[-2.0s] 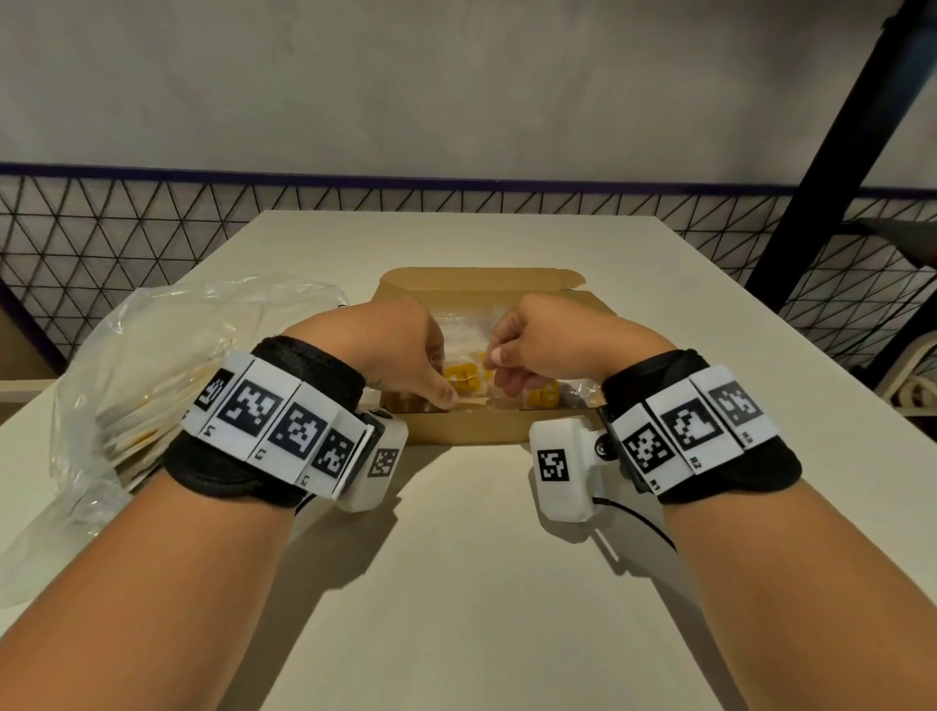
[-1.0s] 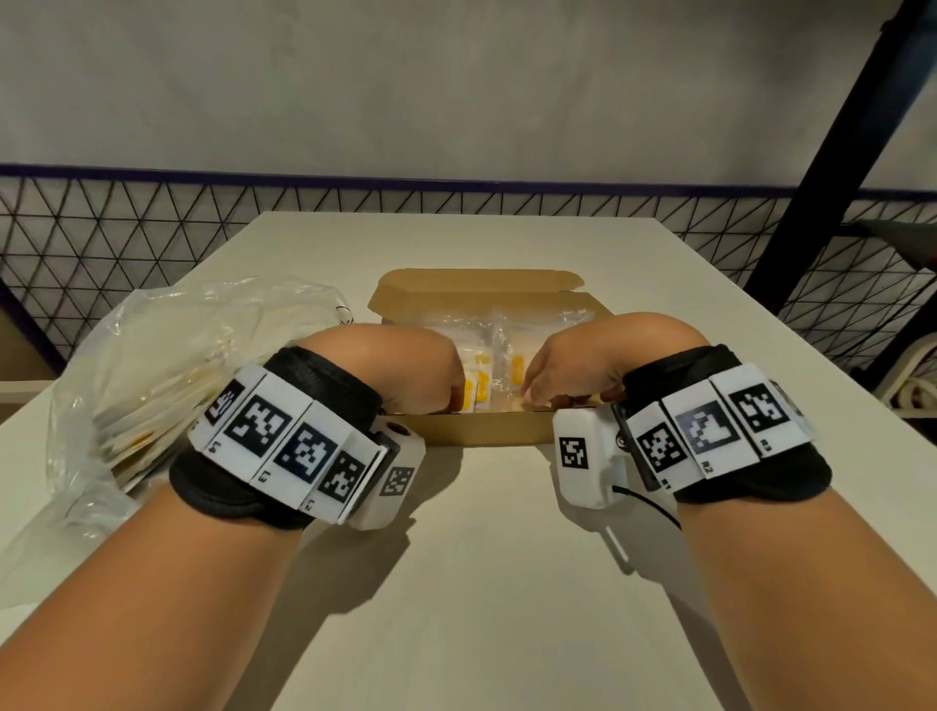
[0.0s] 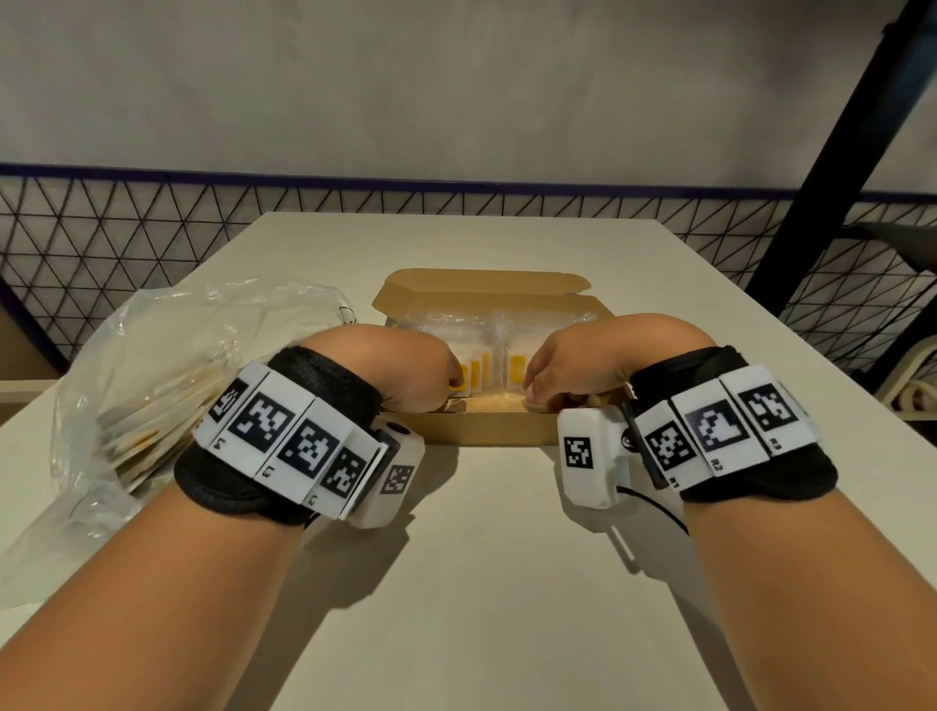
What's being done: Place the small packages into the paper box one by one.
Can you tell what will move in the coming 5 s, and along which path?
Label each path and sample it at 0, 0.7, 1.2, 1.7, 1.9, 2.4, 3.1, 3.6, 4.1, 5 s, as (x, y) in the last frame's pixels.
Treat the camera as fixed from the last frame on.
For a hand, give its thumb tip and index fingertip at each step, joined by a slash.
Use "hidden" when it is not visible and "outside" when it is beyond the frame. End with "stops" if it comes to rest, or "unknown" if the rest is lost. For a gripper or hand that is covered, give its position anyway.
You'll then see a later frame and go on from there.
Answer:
tea packet with yellow tag: hidden hidden hidden hidden hidden hidden (301, 316) (316, 297) (455, 299) (445, 277)
tea packet with yellow tag: hidden hidden hidden hidden hidden hidden hidden (335, 280) (490, 272) (524, 206)
left hand: (434, 383)/(458, 390) (430, 383)/(478, 359) (436, 381)/(474, 350) (319, 344)/(307, 351) (308, 372)/(326, 378) (294, 341)/(282, 353) (291, 305)/(277, 290) (314, 263)/(324, 234) (467, 263)/(466, 222) (468, 284)/(505, 276)
right hand: (526, 395)/(532, 399) (522, 394)/(503, 386) (526, 397)/(492, 377) (509, 359)/(483, 342) (506, 358)/(479, 342) (504, 354)/(479, 338) (496, 352)/(472, 337) (496, 331)/(471, 304) (477, 294)/(464, 213) (509, 235)/(515, 204)

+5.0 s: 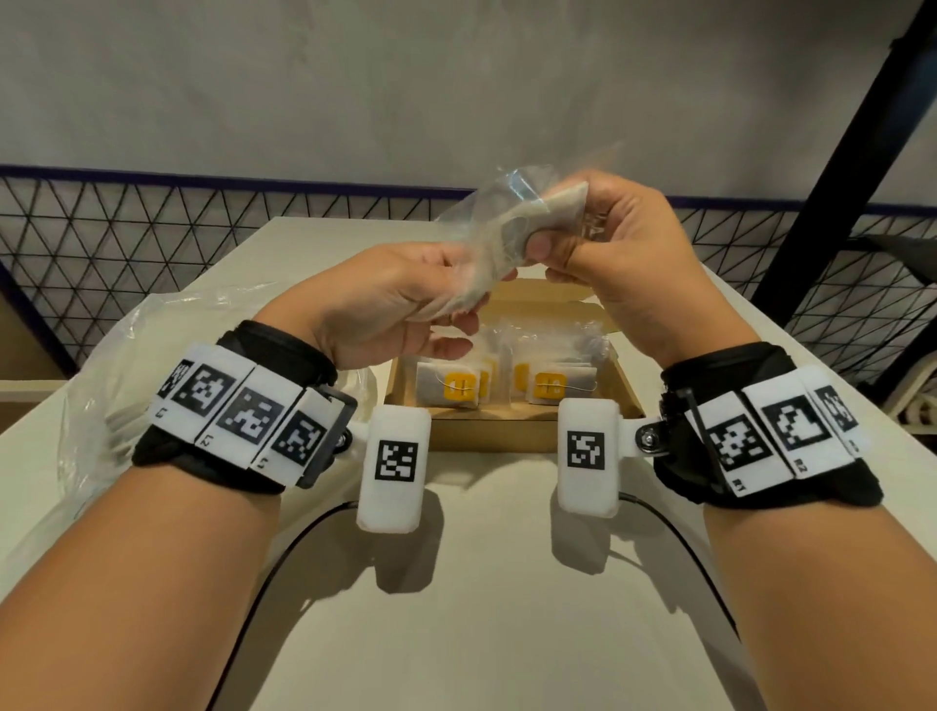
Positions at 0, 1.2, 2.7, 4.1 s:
tea packet with yellow tag: (454, 286) (431, 291) (476, 396) (480, 394)
tea packet with yellow tag: (534, 217) (546, 349) (550, 393) (548, 390)
left hand: (478, 293)/(513, 285) (428, 275)/(429, 270) (424, 365)/(453, 385) (433, 394)/(476, 356)
right hand: (518, 244)/(526, 215) (586, 322)/(557, 336) (572, 364)/(555, 376) (557, 395)/(517, 376)

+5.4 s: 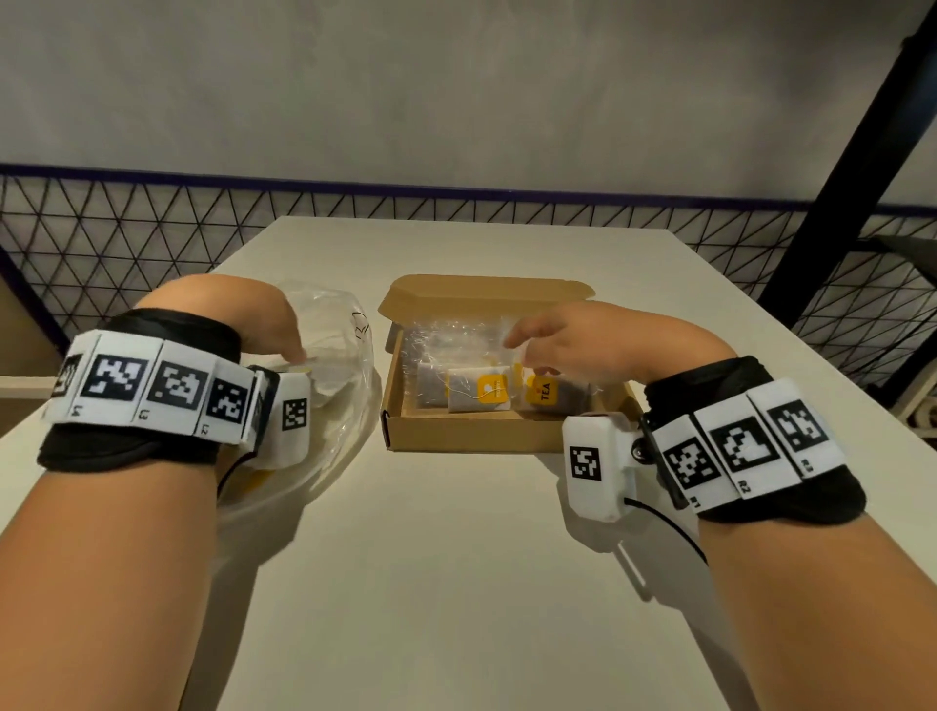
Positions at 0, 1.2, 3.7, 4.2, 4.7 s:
tea packet with yellow tag: (325, 374) (409, 304) (545, 377) (549, 382) (559, 391)
left hand: (300, 356)/(283, 351) (415, 270)/(452, 240) unknown
right hand: (519, 351)/(493, 343) (486, 315)/(468, 266) (557, 384)/(548, 381) (562, 373)/(552, 382) (549, 365)/(533, 369)

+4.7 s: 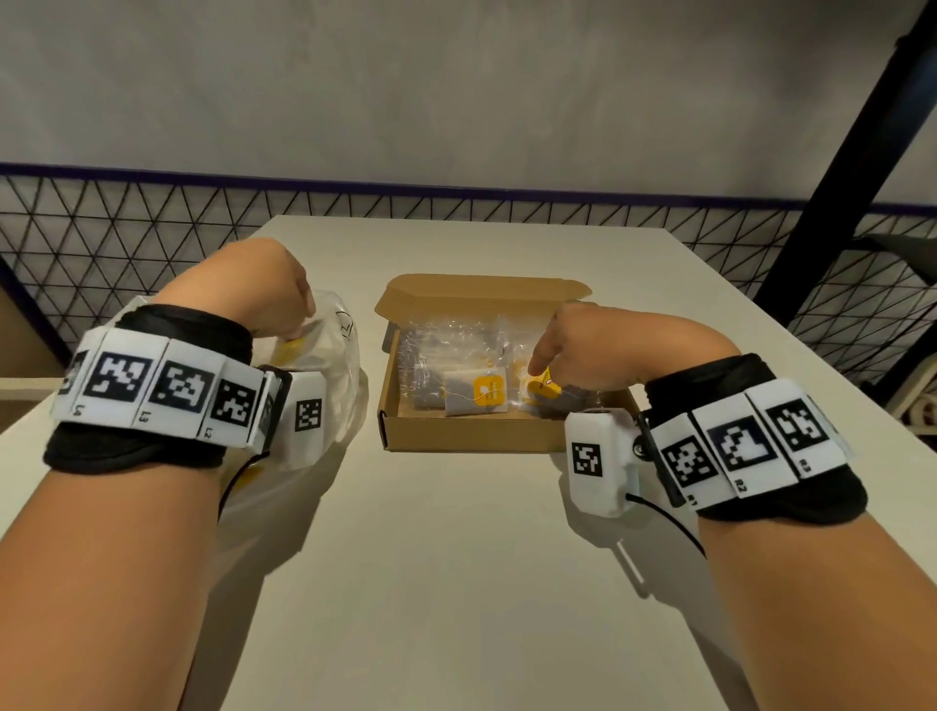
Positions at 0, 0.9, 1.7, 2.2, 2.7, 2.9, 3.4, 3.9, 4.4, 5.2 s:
tea packet with yellow tag: (293, 346) (492, 289) (492, 352) (472, 388) (482, 402) (480, 393) (478, 389) stops
left hand: (286, 322)/(301, 318) (467, 284)/(468, 221) (473, 344)/(480, 316) (429, 346)/(440, 352) (446, 395)/(477, 418) (440, 393)/(469, 416) (440, 395)/(464, 412) (444, 379)/(457, 385) (323, 360)/(312, 353) (290, 339)/(299, 347)
right hand: (547, 364)/(530, 368) (505, 260)/(514, 249) (509, 341)/(499, 332) (516, 388)/(507, 398) (525, 404)/(526, 412) (490, 407)/(515, 415) (501, 403)/(489, 393) (505, 398)/(509, 403) (508, 390)/(502, 402) (497, 365)/(479, 356)

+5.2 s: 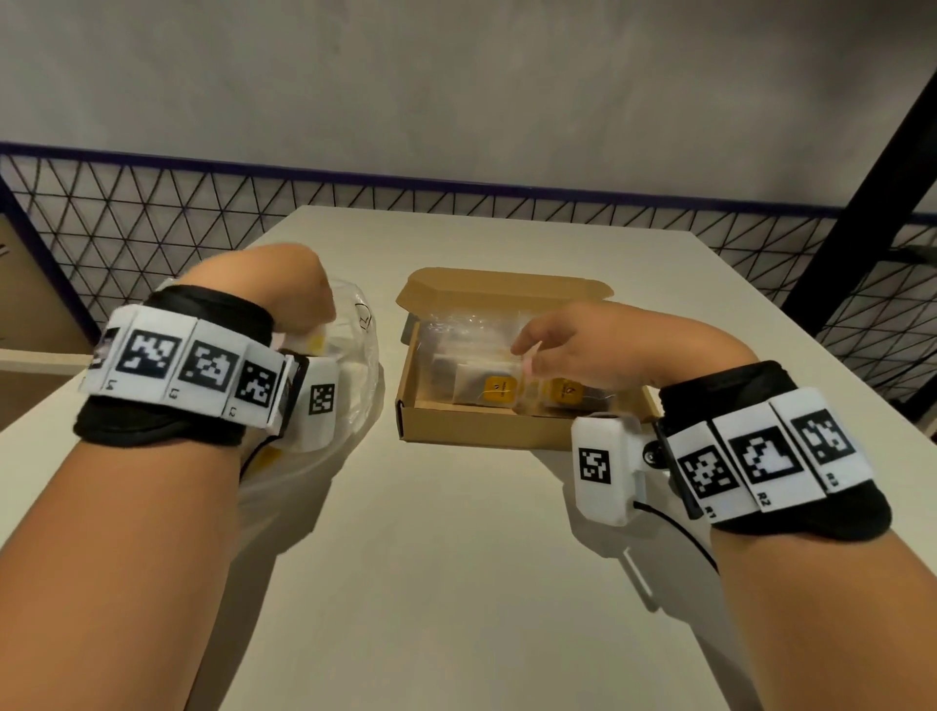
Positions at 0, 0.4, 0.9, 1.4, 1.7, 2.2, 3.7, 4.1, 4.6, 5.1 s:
tea packet with yellow tag: (307, 342) (456, 311) (509, 307) (526, 228) (514, 248) (548, 378) (568, 396) stops
tea packet with yellow tag: hidden hidden hidden hidden hidden hidden (339, 324) (484, 319) (500, 290) (470, 386)
left hand: (312, 326)/(321, 334) (449, 291)/(462, 237) (499, 334)/(507, 302) (506, 265)/(504, 250) (503, 284)/(505, 282) (297, 366)/(263, 376) (322, 284)/(333, 290) (421, 262)/(433, 263) (487, 294)/(486, 282) (461, 358)/(477, 359)
right hand: (515, 360)/(498, 351) (497, 293)/(493, 219) (520, 282)/(507, 185) (519, 271)/(529, 271) (548, 260)/(547, 267) (585, 335)/(554, 355) (569, 331)/(537, 332) (511, 295)/(504, 213) (531, 284)/(515, 216) (563, 367)/(537, 368)

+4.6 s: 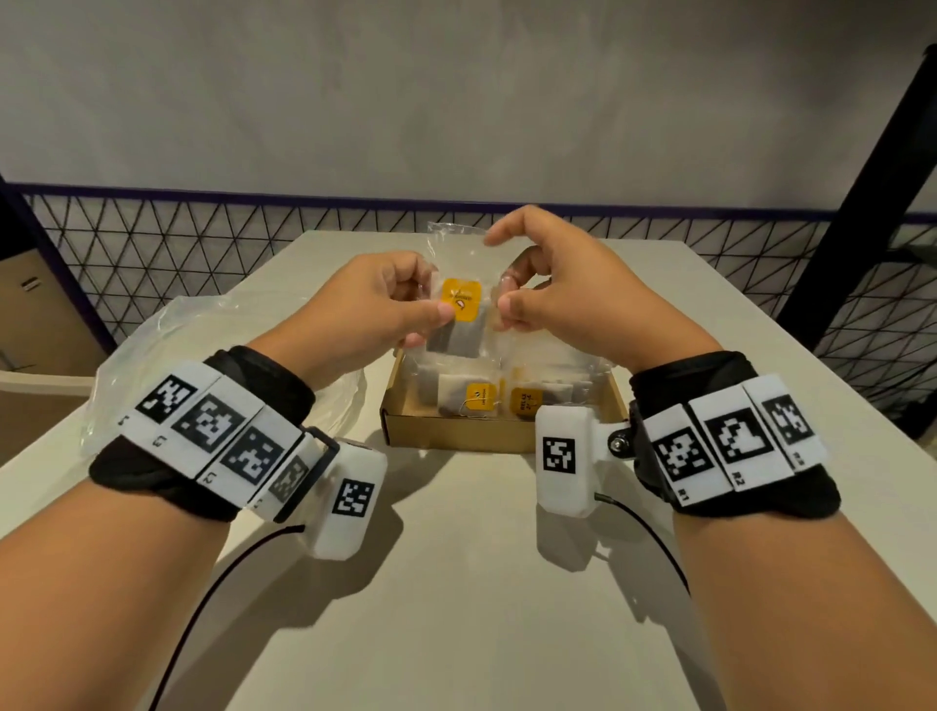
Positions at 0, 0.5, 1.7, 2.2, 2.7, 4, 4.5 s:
clear plastic bag: (212, 374) (212, 374) (212, 374) (246, 402) (301, 367) (311, 371) (311, 371)
tea packet with yellow tag: (460, 305) (449, 394) stops
left hand: (456, 308)/(453, 297) (443, 369)/(460, 369) (321, 329)/(291, 323) (252, 357)/(238, 335) (304, 292)/(278, 278) (314, 332)/(311, 331) (366, 259)/(353, 231)
right hand: (496, 298)/(478, 237) (534, 374)/(512, 376) (529, 392)/(513, 392) (526, 394)/(498, 379) (531, 386)/(503, 371) (522, 382)/(500, 369) (519, 374)/(496, 356)

